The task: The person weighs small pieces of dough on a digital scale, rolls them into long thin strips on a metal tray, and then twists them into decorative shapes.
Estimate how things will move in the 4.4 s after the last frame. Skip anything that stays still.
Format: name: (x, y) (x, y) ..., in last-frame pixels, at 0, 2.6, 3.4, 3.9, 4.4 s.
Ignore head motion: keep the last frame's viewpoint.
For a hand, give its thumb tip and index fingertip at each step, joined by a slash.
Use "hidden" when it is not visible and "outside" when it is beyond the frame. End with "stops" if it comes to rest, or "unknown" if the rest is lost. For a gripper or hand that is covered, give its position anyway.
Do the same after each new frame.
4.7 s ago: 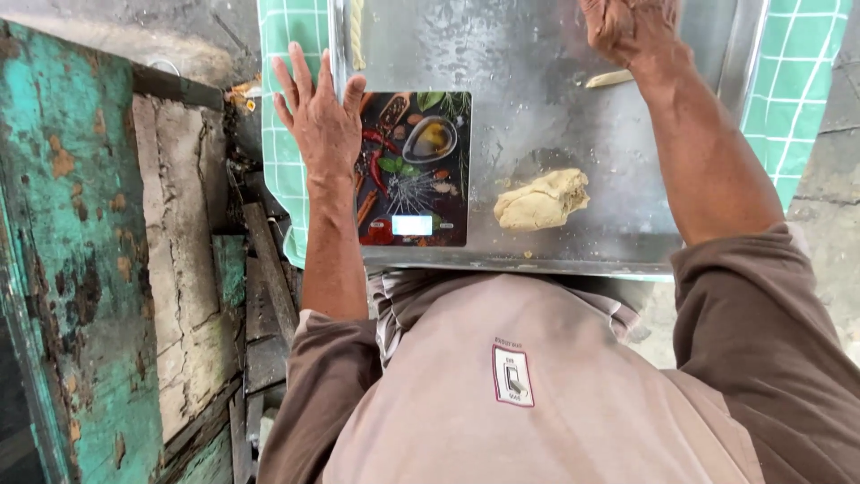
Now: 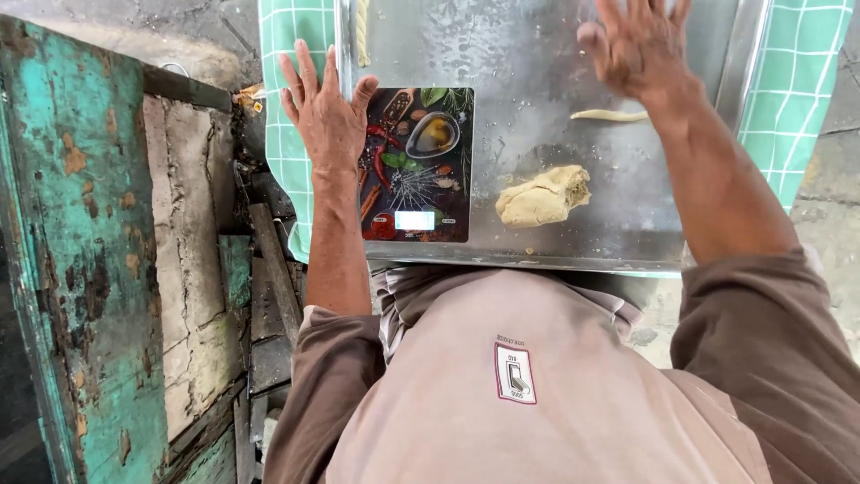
thin dough strip: hidden (613, 68) (629, 60) hidden hidden

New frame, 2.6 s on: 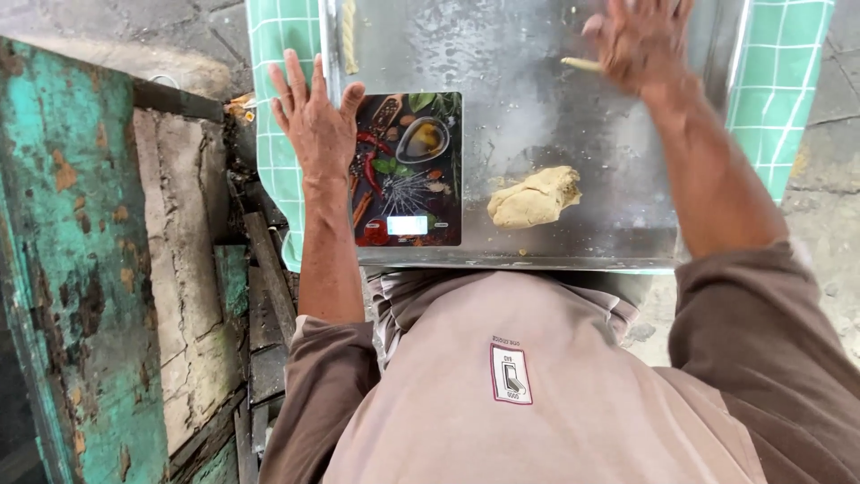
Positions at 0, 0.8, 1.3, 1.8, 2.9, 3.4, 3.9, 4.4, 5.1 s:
thin dough strip: (599, 67) (615, 59) hidden hidden (621, 96) (591, 124) (582, 138) (565, 140) (530, 144)
left hand: (361, 90)/(317, 56) (361, 90)/(317, 55) (361, 88)/(318, 54) (358, 92)/(315, 53) (533, 108)/(535, 65) (563, 142)/(585, 135) (550, 141)/(572, 133) (533, 154)/(542, 133) (512, 152)/(513, 139)
right hand: (560, 51)/outside (544, 31)/(550, 16) unknown

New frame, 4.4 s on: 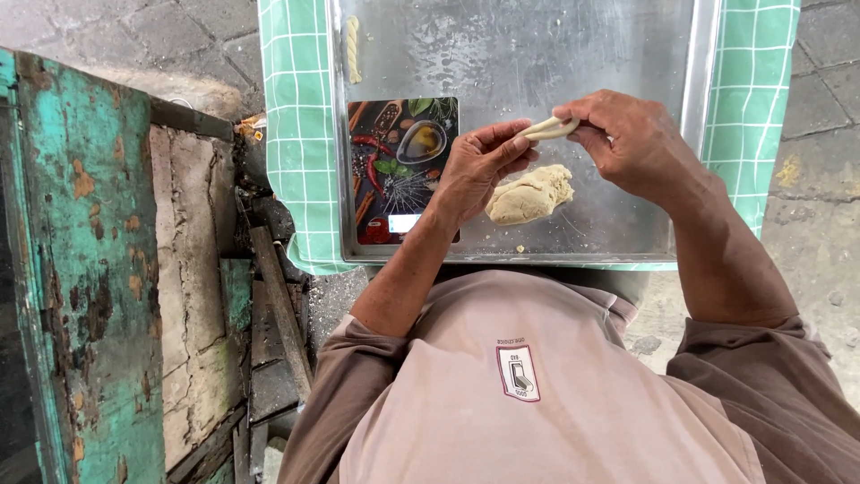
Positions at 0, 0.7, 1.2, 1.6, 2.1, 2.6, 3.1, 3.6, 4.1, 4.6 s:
thin dough strip: (551, 128) (518, 133) (507, 130) (487, 125) (438, 90) (390, 58) (362, 36) (389, 51) (404, 67) (374, 55)
left hand: (522, 142)/(530, 125) (502, 141)/(504, 130) (487, 138)/(487, 130) (462, 136)/(462, 123) (424, 117)/(423, 104) (382, 90)/(378, 78) (370, 67)/(370, 66) (370, 71)/(378, 44) (406, 85)/(405, 66) (379, 82)/(371, 62)
right hand: (572, 129)/(555, 110) (532, 129)/(531, 119) (519, 120)/(518, 117) (506, 133)/(495, 112) (448, 65)/(448, 78) (399, 35)/(397, 43) (356, 6)/(361, 17) (379, 15)/(380, 22) (398, 47)/(395, 51) (373, 29)/(381, 41)

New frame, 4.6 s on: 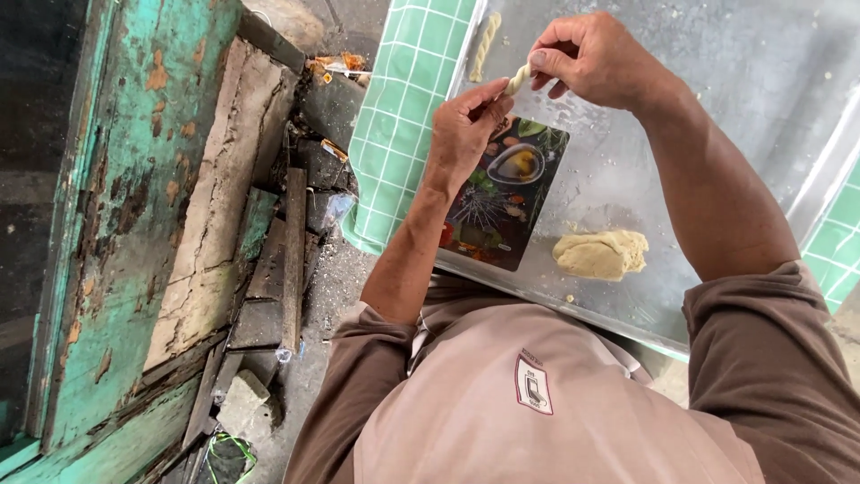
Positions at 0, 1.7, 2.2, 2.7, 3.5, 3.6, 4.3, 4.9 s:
thin dough strip: (517, 81) (493, 54) stops
left hand: (509, 107)/(506, 82) (476, 94)/(474, 98) (469, 110)/(469, 112) (469, 111)/(474, 101) (462, 87)/(476, 76) (454, 88)/(468, 76) (448, 91)/(467, 80) (578, 243)/(594, 223)
right hand: (531, 58)/(531, 70) (507, 24)/(500, 26) (501, 18)/(516, 19) (512, 8)/(515, 16) (518, 37)/(507, 44) (522, 87)/(491, 83) (529, 105)/(506, 102) (616, 207)/(617, 203)

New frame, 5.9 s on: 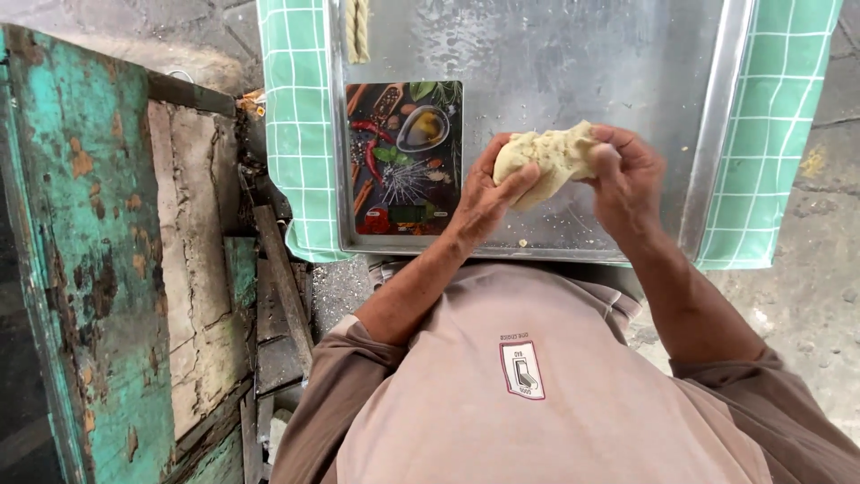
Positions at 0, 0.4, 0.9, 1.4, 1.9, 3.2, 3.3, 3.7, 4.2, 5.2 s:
large dough lump: (544, 163) (551, 183) (551, 170) (557, 171) (558, 174) (536, 164) stops
small dough piece: hidden hidden hidden hidden (627, 130) (408, 145) (407, 149) (403, 140) (403, 140) (451, 170)
left hand: (537, 168)/(531, 135) (548, 200)/(543, 155) (568, 189)/(549, 139) (573, 180)/(573, 150) (576, 152)/(567, 131) (409, 145)/(403, 137) (404, 151)/(399, 140) (372, 142)/(370, 123) (386, 138)/(381, 116) (456, 181)/(448, 164)
right hand: (596, 146)/(597, 134) (580, 170)/(576, 153) (566, 167)/(575, 149) (573, 158)/(571, 142) (630, 130)/(625, 113) (557, 129)/(548, 130) (559, 131)/(548, 131) (554, 133)/(546, 129) (555, 136)/(547, 130) (503, 180)/(497, 162)

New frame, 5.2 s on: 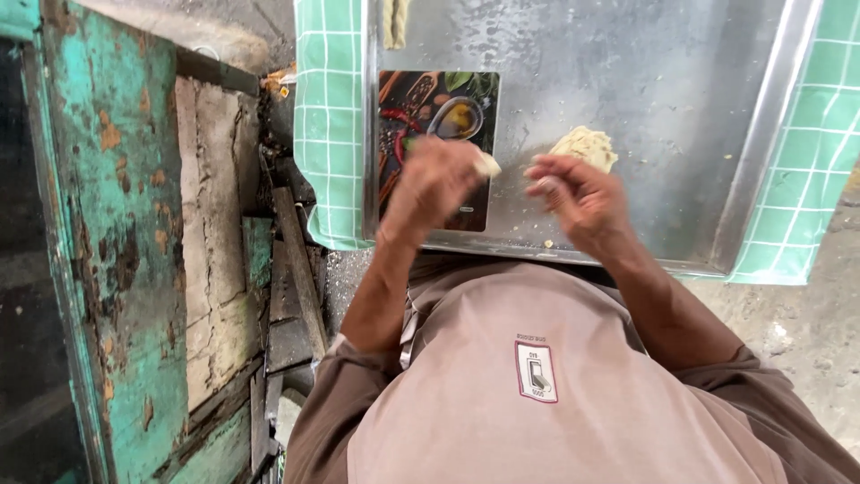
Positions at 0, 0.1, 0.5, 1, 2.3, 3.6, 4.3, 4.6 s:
small dough piece: (485, 165) (514, 193) (546, 215) (441, 131) (432, 132) (538, 210) (423, 143) (422, 145)
left hand: (488, 177)/(482, 159) (511, 201)/(509, 186) (538, 223)/(545, 214) (446, 133)/(440, 119) (376, 142)/(373, 99) (540, 220)/(544, 204) (432, 148)/(419, 123) (378, 144)/(365, 101)
right hand: (542, 180)/(536, 161) (529, 197)/(526, 178) (541, 225)/(543, 211) (572, 174)/(574, 165) (631, 151)/(620, 143) (546, 212)/(547, 200) (591, 175)/(589, 154) (636, 164)/(627, 141)

